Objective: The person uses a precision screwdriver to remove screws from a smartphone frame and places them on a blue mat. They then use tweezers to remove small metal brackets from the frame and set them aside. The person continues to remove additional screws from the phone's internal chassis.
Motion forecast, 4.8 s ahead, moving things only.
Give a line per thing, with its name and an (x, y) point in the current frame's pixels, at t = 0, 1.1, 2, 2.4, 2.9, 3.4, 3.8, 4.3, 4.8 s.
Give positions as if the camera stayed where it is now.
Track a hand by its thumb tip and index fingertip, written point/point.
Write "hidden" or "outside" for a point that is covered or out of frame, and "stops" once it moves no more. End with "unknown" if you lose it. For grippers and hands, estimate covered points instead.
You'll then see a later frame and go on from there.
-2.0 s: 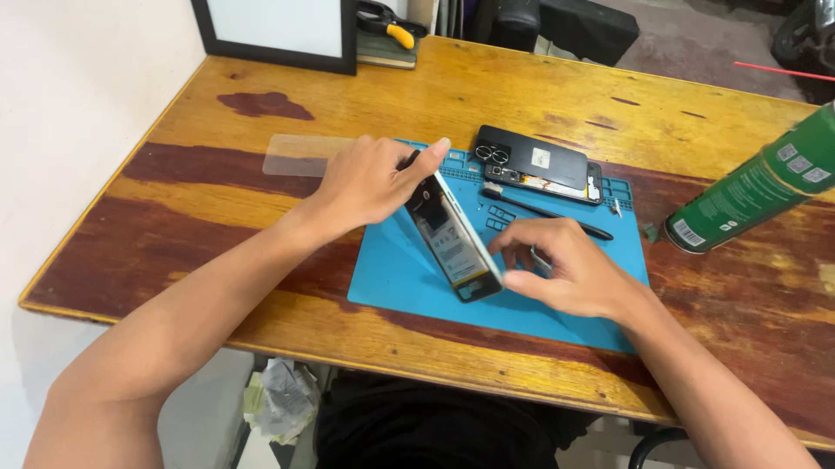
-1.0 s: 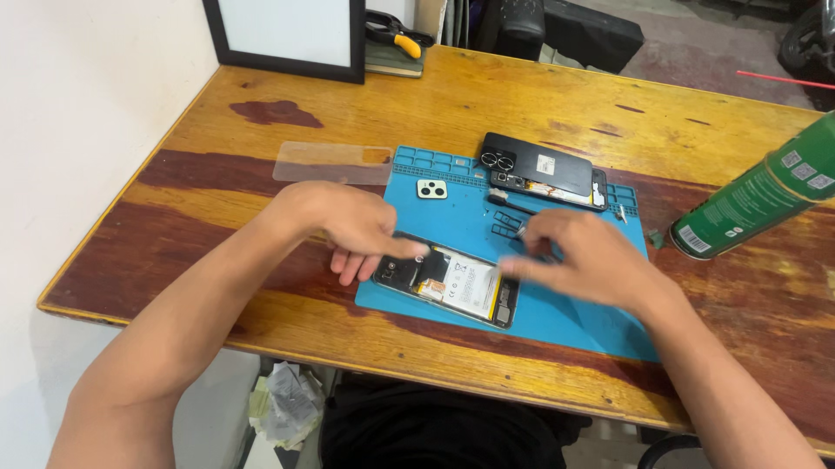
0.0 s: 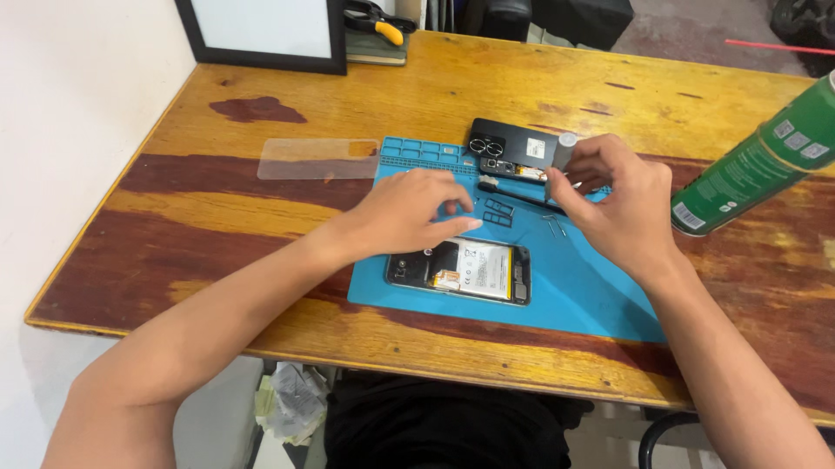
left hand: (477, 230)/(465, 216) (475, 210)/(476, 204) (492, 162)/(478, 190) (490, 172)/(492, 183) (491, 160)/(484, 193) (487, 146)/(487, 175) stops
right hand: (550, 172)/(572, 156) (553, 160)/(574, 150) (551, 166)/(570, 147) (557, 171)/(577, 150) (572, 167)/(629, 136) (560, 184)/(617, 162) (556, 186)/(605, 165) stops

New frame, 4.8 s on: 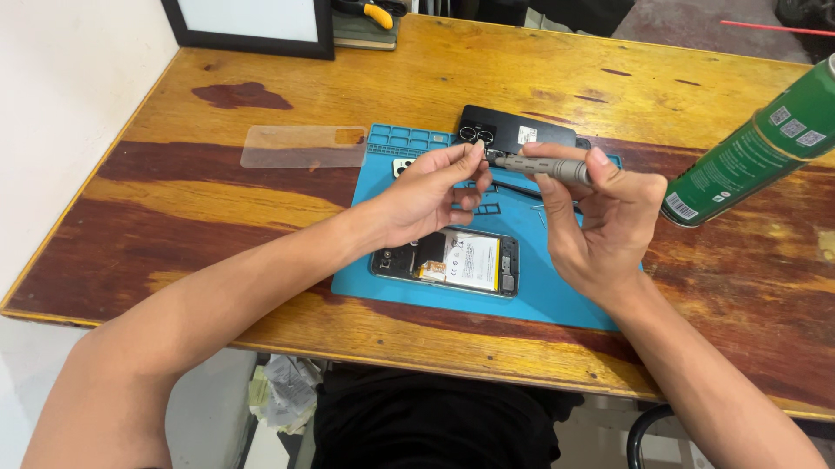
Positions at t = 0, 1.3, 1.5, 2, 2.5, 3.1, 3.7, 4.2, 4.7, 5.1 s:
silver precision screwdriver: (543, 167) (520, 193) (518, 193) (512, 197) (514, 199) (515, 205) (520, 201) (516, 206) (516, 205) (501, 207)
left hand: (478, 145)/(482, 172) (490, 290)/(497, 246) (490, 292)/(498, 247) (491, 292)/(497, 244) (489, 290)/(498, 246) (489, 290)/(498, 245) (490, 290)/(494, 246) (482, 216)/(492, 184) (446, 195)/(456, 186) (457, 194)/(451, 184)
right hand: (541, 181)/(589, 161) (515, 195)/(537, 157) (513, 199)/(533, 161) (508, 205)/(527, 172) (509, 207)/(532, 166) (514, 219)/(542, 198) (526, 215)/(553, 189) (515, 223)/(540, 192) (513, 220)/(536, 191) (498, 228)/(507, 173)

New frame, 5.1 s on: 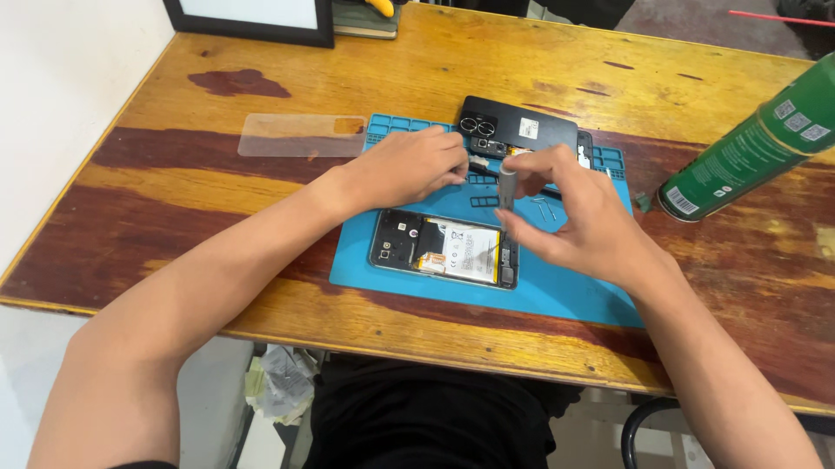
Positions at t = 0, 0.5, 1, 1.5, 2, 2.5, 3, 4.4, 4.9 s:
silver precision screwdriver: (506, 199) (526, 172) (528, 170) (529, 169) (541, 160) (553, 160) (555, 162) (563, 163) (563, 162)
left hand: (460, 186)/(454, 176) (471, 158)/(457, 172) (430, 225)/(434, 210) (434, 219)/(438, 214) (461, 203)/(456, 205) (474, 196)/(471, 207) (472, 196)/(474, 208) (479, 187)/(478, 208) (481, 191)/(482, 207)
right hand: (502, 220)/(512, 164) (519, 181)/(546, 135) (517, 183)/(543, 136) (519, 182)/(543, 137) (530, 165)/(571, 123) (549, 164)/(619, 130) (548, 170)/(623, 138) (556, 166)/(638, 138) (553, 167)/(636, 137)

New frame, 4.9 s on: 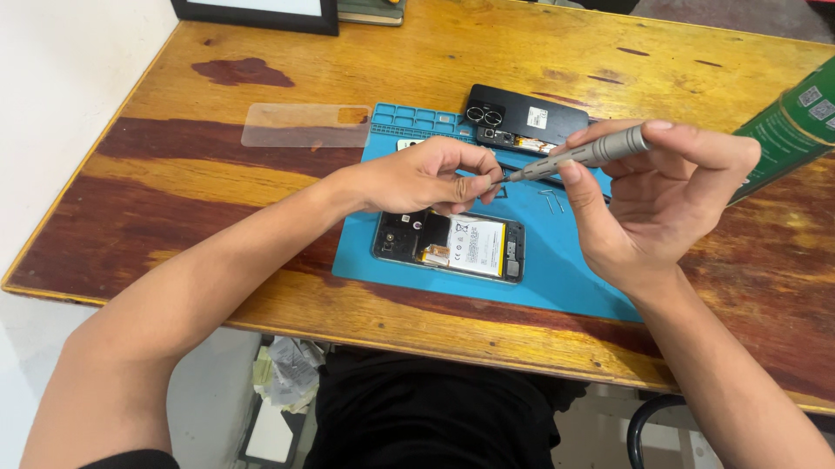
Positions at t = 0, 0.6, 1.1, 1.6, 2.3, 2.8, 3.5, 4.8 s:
silver precision screwdriver: (575, 156) (580, 153) (583, 158) (575, 158) (571, 159) (550, 211) (540, 234) (531, 252)
left hand: (490, 186)/(490, 202) (494, 193)/(495, 201) (495, 194)/(495, 201) (494, 195)/(494, 202) (504, 208)/(506, 207) (506, 281)/(511, 263) (485, 299)/(503, 273) (460, 177)/(480, 178)
right hand: (565, 162)/(654, 130) (571, 155)/(653, 127) (574, 158)/(657, 134) (568, 162)/(648, 136) (561, 167)/(635, 125) (548, 216)/(593, 168) (533, 245)/(565, 204) (531, 285)/(560, 241)

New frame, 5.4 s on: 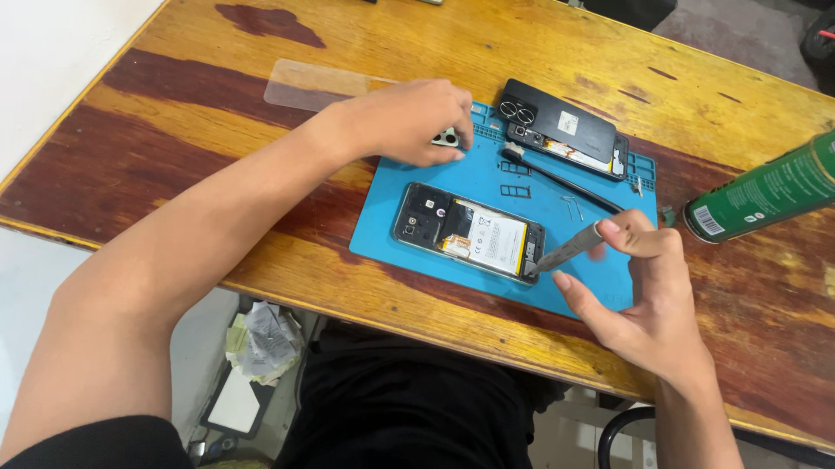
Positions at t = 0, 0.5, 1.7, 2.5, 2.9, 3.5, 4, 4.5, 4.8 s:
silver precision screwdriver: (569, 249) (565, 249) (646, 158) (640, 173) (643, 170) (644, 170) (642, 172) (626, 170) (588, 184)
left hand: (455, 158)/(463, 150) (468, 160)/(465, 149) (546, 172)/(526, 201) (541, 168)/(545, 196) (538, 171)/(542, 195) (538, 177)/(541, 199) (542, 178)/(539, 204) (541, 220)/(549, 209) (532, 255)/(539, 234)
right hand: (556, 282)/(605, 231) (555, 275)/(605, 230) (628, 169)/(723, 151) (616, 177)/(718, 170) (620, 178)/(719, 171) (620, 182)/(717, 179) (621, 180)/(719, 172) (609, 180)/(689, 162) (579, 195)/(628, 160)

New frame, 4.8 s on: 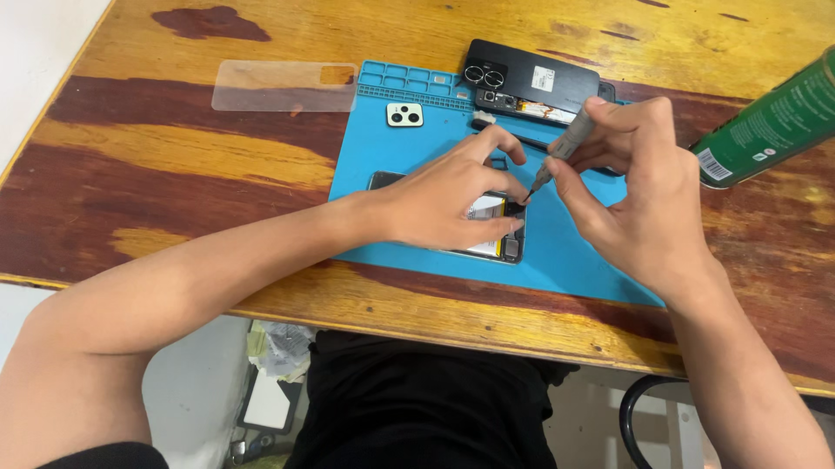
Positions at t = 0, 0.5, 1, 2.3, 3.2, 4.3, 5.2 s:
silver precision screwdriver: (562, 149) (551, 156) (548, 161) (544, 164) (582, 138) (582, 141) (593, 137)
left hand: (515, 232)/(522, 208) (511, 232)/(519, 205) (510, 232)/(521, 204) (475, 125)/(465, 119) (508, 134)/(501, 157) (503, 120)/(494, 145) (508, 121)/(501, 147)
right hand: (555, 161)/(600, 116) (544, 169)/(579, 122) (540, 176)/(574, 129) (538, 191)/(569, 123) (577, 150)/(648, 111) (585, 159)/(678, 152) (595, 151)/(688, 145)

